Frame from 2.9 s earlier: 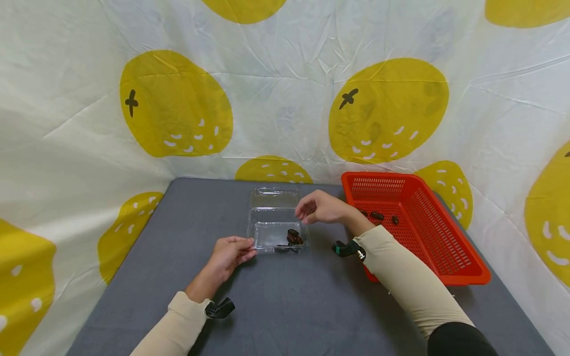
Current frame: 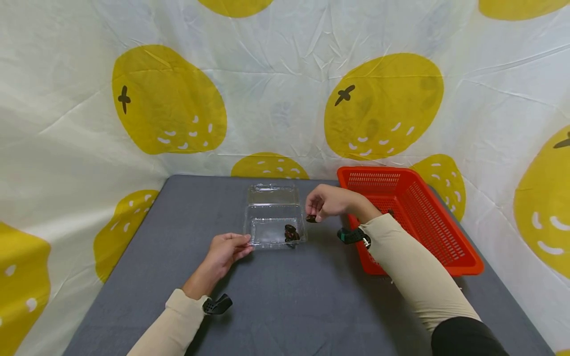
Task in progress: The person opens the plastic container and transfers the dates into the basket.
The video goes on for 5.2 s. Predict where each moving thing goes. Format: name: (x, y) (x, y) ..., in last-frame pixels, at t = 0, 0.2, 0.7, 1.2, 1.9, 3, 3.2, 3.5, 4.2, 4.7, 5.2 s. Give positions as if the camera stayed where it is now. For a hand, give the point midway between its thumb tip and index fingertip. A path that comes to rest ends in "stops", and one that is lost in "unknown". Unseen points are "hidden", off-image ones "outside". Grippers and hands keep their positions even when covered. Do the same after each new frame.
dark brown date: (311, 219) (323, 216) (354, 215) (375, 218) (387, 215) (386, 221) stops
right hand: (319, 218) (332, 217) (363, 216) (384, 219) (397, 216) (397, 216) (394, 208) (378, 198) (317, 203) (296, 221) (292, 225)

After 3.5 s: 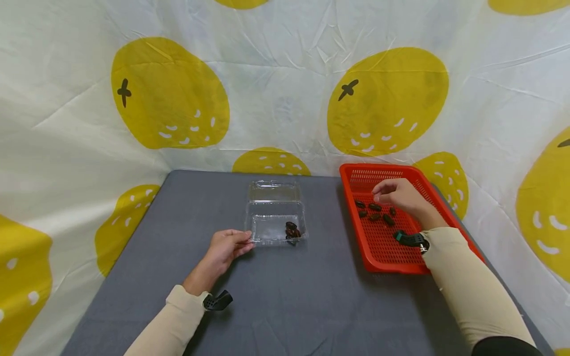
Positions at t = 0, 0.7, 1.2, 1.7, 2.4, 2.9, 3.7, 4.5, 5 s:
dark brown date: (290, 225) (290, 225) (290, 225) (290, 225) (288, 222) (299, 206) (339, 200) (370, 205) (363, 212)
right hand: (381, 196) (319, 201) (297, 218) (294, 222) (290, 223) (303, 211) (344, 201) (377, 208) (373, 213)

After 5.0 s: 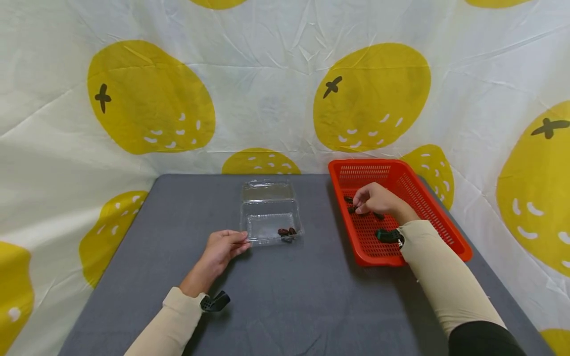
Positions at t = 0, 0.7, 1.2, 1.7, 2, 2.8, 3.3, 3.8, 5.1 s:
dark brown date: (353, 209) (353, 218) hidden hidden hidden hidden hidden (353, 225) hidden
dark brown date: (283, 231) (283, 231) (283, 231) (283, 231) (283, 231) (280, 232) (278, 232) (278, 228) (313, 213)
right hand: (362, 210) (357, 218) (352, 194) (310, 204) (289, 219) (284, 231) (282, 233) (283, 230) (319, 214)

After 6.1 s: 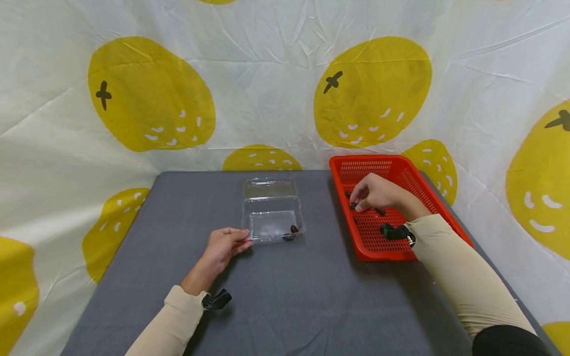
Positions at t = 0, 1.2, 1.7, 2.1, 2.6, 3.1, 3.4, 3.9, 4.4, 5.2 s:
dark brown date: (354, 206) (360, 218) stops
dark brown date: (289, 236) (289, 236) (289, 236) (289, 236) (289, 236) (285, 236) (282, 234) (283, 231) (306, 216) (354, 203)
right hand: (359, 207) (367, 216) (361, 196) (332, 194) (293, 224) (292, 236) (290, 235) (289, 229) (311, 215) (360, 203)

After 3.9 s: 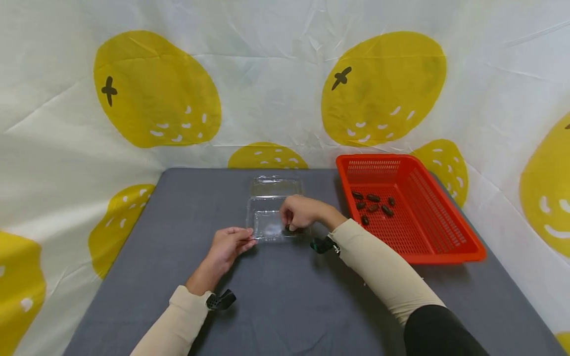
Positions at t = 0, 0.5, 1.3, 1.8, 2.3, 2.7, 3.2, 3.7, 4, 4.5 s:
dark brown date: (289, 229) (312, 214) (362, 202) (376, 207) (379, 217) (378, 220) (371, 221) stops
right hand: (295, 228) (317, 214) (369, 202) (383, 208) (386, 214) (383, 216) (382, 210) (364, 194) (345, 193) (319, 203)

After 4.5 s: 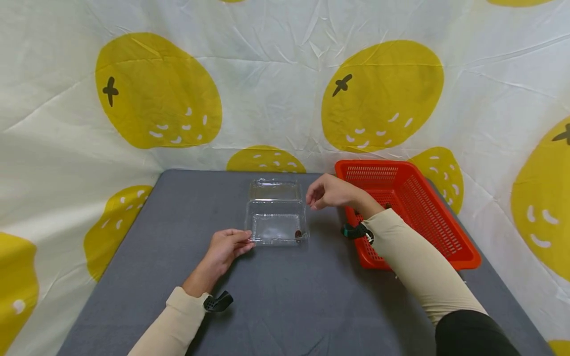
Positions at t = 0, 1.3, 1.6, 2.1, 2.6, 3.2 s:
dark brown date: (298, 233) hidden hidden (293, 233) (299, 220) (342, 203)
right hand: (318, 208) (302, 237) (303, 237) (299, 233) (303, 217) (349, 200)

